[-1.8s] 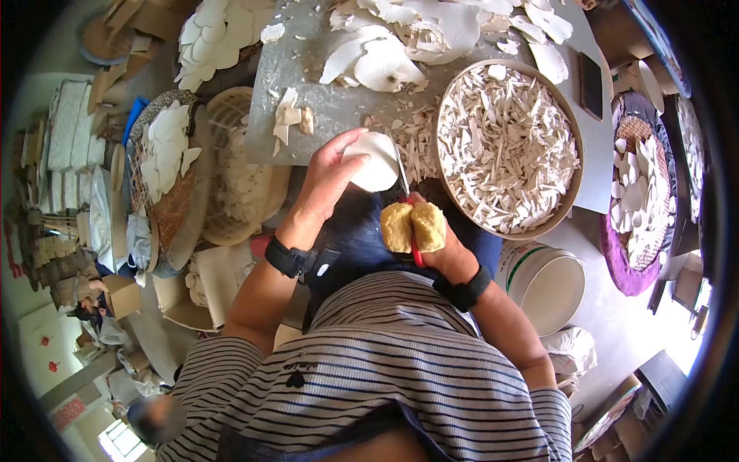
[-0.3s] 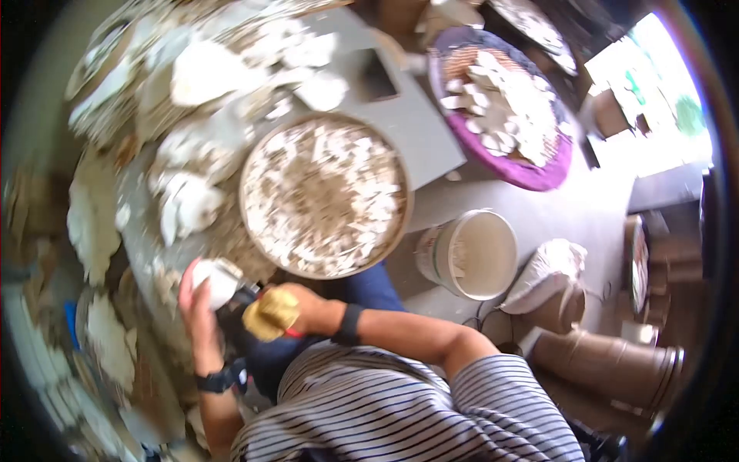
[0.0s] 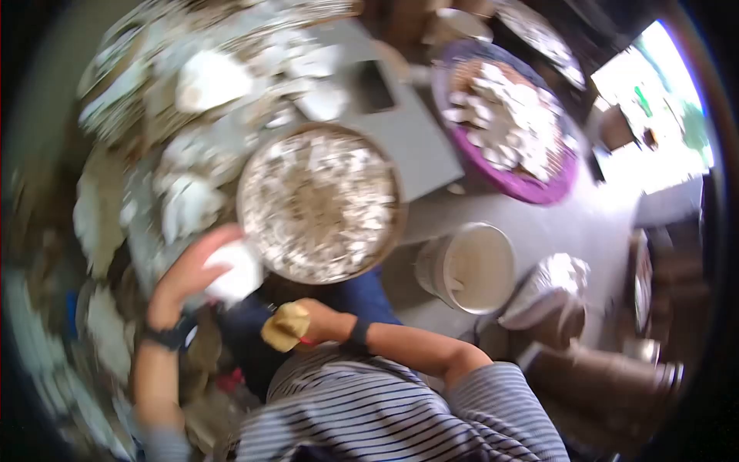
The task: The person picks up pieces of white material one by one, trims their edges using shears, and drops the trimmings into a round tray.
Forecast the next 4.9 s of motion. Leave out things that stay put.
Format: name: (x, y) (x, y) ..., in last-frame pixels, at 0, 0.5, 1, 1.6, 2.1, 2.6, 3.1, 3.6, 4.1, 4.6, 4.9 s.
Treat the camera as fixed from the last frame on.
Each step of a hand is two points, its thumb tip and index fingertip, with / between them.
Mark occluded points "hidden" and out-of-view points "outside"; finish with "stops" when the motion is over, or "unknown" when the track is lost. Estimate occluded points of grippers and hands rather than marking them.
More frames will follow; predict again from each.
red shears with yellow padded handles: (281, 319) (290, 312) (279, 313) (266, 296) (267, 297) (260, 290) (252, 282) (260, 284) (258, 290) (256, 288) (256, 297)
broad white slice with a notched edge: (195, 208) (195, 208) (183, 205) (215, 278) (218, 271) (220, 268) (218, 268) (220, 283) (211, 278) (214, 278) (202, 275)
left hand: (235, 268)/(244, 227) (218, 238)/(220, 229) (172, 224)/(167, 216) (203, 288)/(196, 261) (212, 279)/(195, 257) (211, 275)/(200, 255) (211, 273)/(202, 253) (215, 288)/(208, 268) (203, 282)/(192, 271) (205, 280)/(196, 265) (198, 276)/(184, 261)
right hand: (285, 337)/(275, 323) (294, 337)/(286, 325) (286, 335)/(278, 323) (270, 319)/(257, 312) (268, 325)/(258, 313) (259, 320)/(250, 309) (251, 302)/(243, 296) (259, 311)/(248, 299) (261, 317)/(249, 301) (258, 319)/(244, 301) (261, 326)/(246, 308)

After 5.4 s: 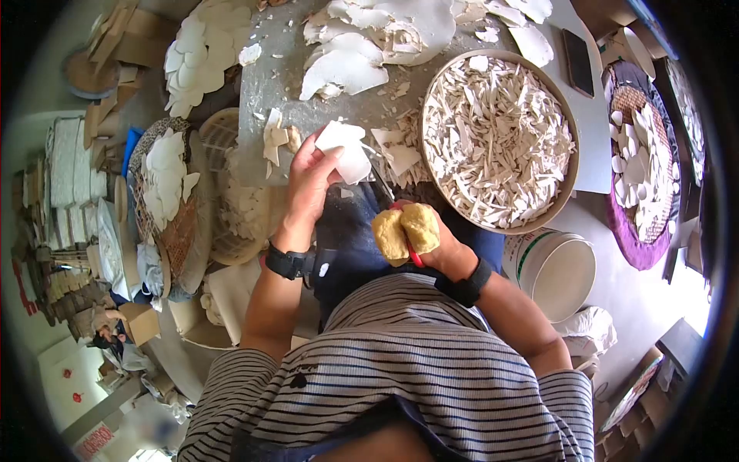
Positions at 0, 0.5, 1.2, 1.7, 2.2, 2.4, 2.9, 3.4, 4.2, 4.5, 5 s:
red shears with yellow padded handles: (398, 210) (391, 215) (400, 224) (400, 204) (407, 225) (419, 270) (416, 302) (390, 282) (393, 266) (393, 261) (395, 256)
broad white slice with a notched edge: (345, 151) (318, 141) (333, 155) (355, 178) (348, 186) (428, 176) hidden hidden hidden hidden hidden
long jagged white slice: (335, 70) (335, 70) (335, 70) (335, 70) (335, 70) (335, 70) (335, 70) (335, 70) (347, 63) (316, 95) (311, 127)
left hand: (338, 151)/(336, 127) (322, 155)/(327, 151) (333, 166)/(341, 169) (349, 174)/(340, 145) (343, 181)/(338, 150) (425, 190)/(441, 133) (401, 166)/(391, 142) (382, 148)/(387, 130) (332, 72)/(321, 57) (308, 105)/(292, 88) (292, 139)/(284, 125)
right hand: (389, 244)/(385, 218) (381, 258)/(372, 221) (390, 271)/(386, 224) (386, 234)/(381, 211) (398, 251)/(402, 246) (411, 289)/(414, 282) (404, 317)/(406, 295) (379, 292)/(385, 285) (380, 278)/(388, 266) (382, 273)/(389, 263) (382, 269)/(385, 262)

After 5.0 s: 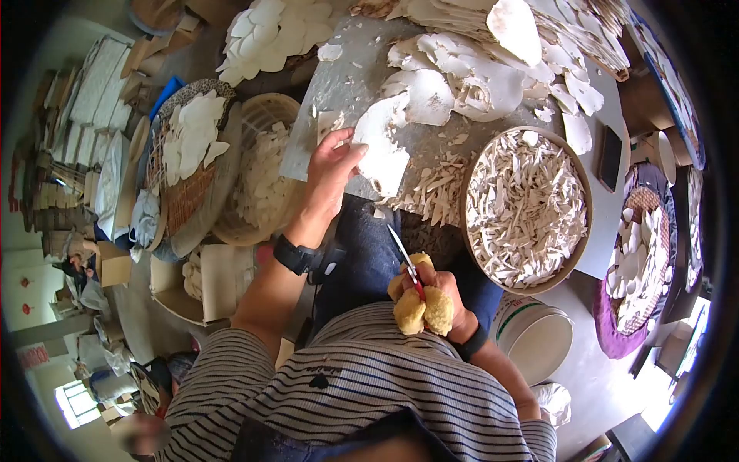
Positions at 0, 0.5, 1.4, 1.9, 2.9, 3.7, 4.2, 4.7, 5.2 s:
red shears with yellow padded handles: (417, 283) (406, 288) (417, 287) (435, 235) (434, 240) (436, 246) (436, 250) (420, 258) (421, 252)
long jagged white slice: (381, 144) (189, 244) hidden hidden hidden hidden hidden hidden hidden
small white fragment: hidden (387, 97) (388, 90) (419, 177) (429, 204) (429, 192) (359, 180) hidden hidden
small white chip: hidden (397, 117) (397, 117) (397, 117) (397, 117) (397, 117) (397, 117) (395, 111) (385, 164)
left hand: (364, 149)/(357, 133) (196, 250)/(198, 242) (384, 100)/(373, 97) (403, 181)/(396, 166) (418, 197)/(424, 187) (418, 187)/(419, 180) (348, 171)/(354, 168) (390, 114)/(394, 107) (376, 164)/(378, 150)
right hand: (403, 292)/(405, 287) (395, 301)/(395, 291) (403, 297)/(406, 286) (413, 258)/(413, 237) (415, 255)/(417, 242) (431, 257)/(424, 240) (428, 265)/(421, 248) (407, 283)/(413, 271) (404, 281)/(409, 254)

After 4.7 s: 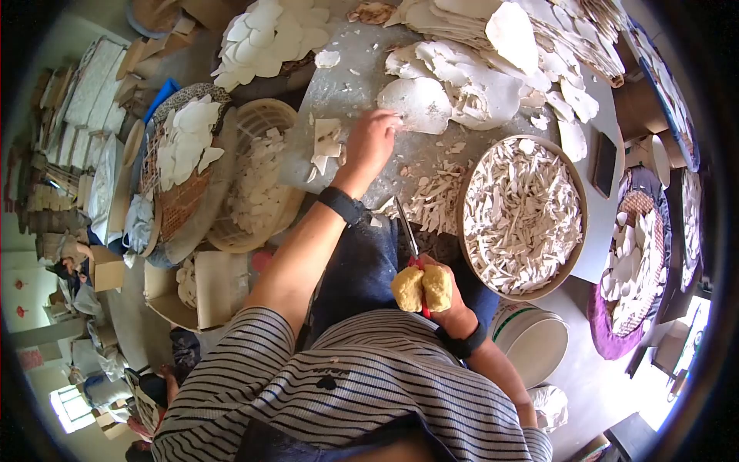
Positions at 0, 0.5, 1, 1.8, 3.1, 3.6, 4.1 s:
red shears with yellow padded handles: (418, 267) (419, 261) (422, 258) (423, 261) (437, 268) (456, 264) (458, 251)
small white chip: (393, 119) (383, 173) (403, 207) hidden hidden hidden hidden
large oval white slice: (418, 104) (418, 104) (418, 104) (418, 104) (419, 153) (400, 164) (342, 181)
left hand: (389, 123)/(392, 115) (375, 174)/(377, 159) (402, 209)/(404, 192) (337, 132)/(337, 114) (385, 149)/(396, 137) (381, 172)/(388, 136) (309, 190)/(303, 162)
right hand: (405, 292)/(411, 280) (402, 290)/(407, 263) (403, 283)/(405, 265) (412, 277)/(410, 268) (427, 284)/(424, 269) (450, 265)/(446, 259) (445, 302)/(456, 248)

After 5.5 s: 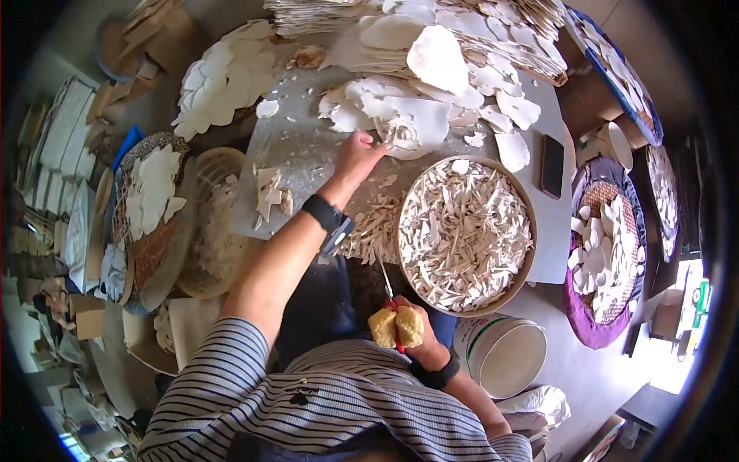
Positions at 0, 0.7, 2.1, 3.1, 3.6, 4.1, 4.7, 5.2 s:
red shears with yellow padded handles: (394, 307) (386, 306) (369, 271) (372, 268) (366, 275) (364, 277) (368, 276) (360, 287)
ragged white slice: (401, 134) (335, 152) (351, 224) (349, 239) (330, 220) (337, 235) (343, 246) (330, 248)
left hand: (383, 147)/(372, 141) (320, 159)/(318, 152) (348, 226)/(344, 201) (344, 239)/(348, 220) (320, 218)/(318, 204) (331, 228)/(326, 210) (339, 237)/(336, 223) (327, 240)/(330, 234)
right hand: (383, 329)/(386, 317) (376, 329)/(378, 316) (355, 288)/(351, 275) (362, 283)/(357, 272) (351, 301)/(351, 283) (351, 297)/(352, 288) (353, 300)/(352, 282) (345, 309)/(343, 294)

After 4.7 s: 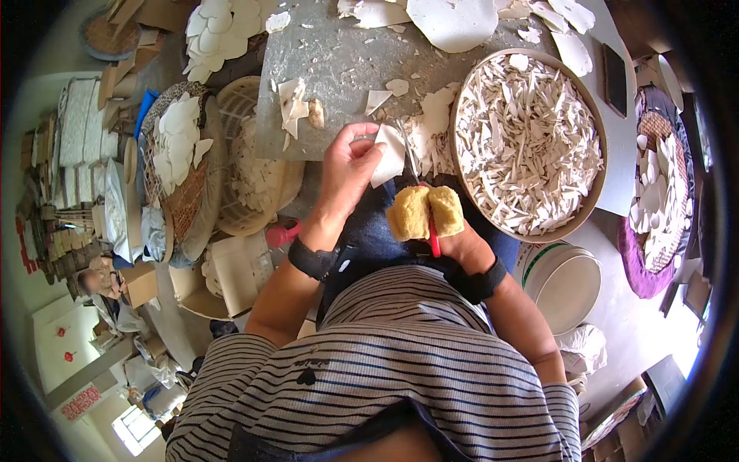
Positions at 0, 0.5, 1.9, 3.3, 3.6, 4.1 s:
red shears with yellow padded handles: (421, 191) (412, 205) (365, 265) (392, 249) (426, 221) (418, 247)
ragged white slice: (388, 155) (371, 158) hidden hidden hidden hidden
small triangular white chip: (376, 100) (376, 100) (341, 134) (209, 205) hidden hidden
left hand: (382, 145)/(376, 128) (367, 149)/(371, 142) (332, 142)/(338, 134) (196, 224)/(184, 224) (214, 271)/(216, 264) (332, 132)/(334, 117)
right hand: (404, 221)/(403, 199) (396, 234)/(392, 216) (358, 271)/(361, 275) (399, 240)/(387, 253) (432, 216)/(418, 227) (409, 278)/(408, 260)

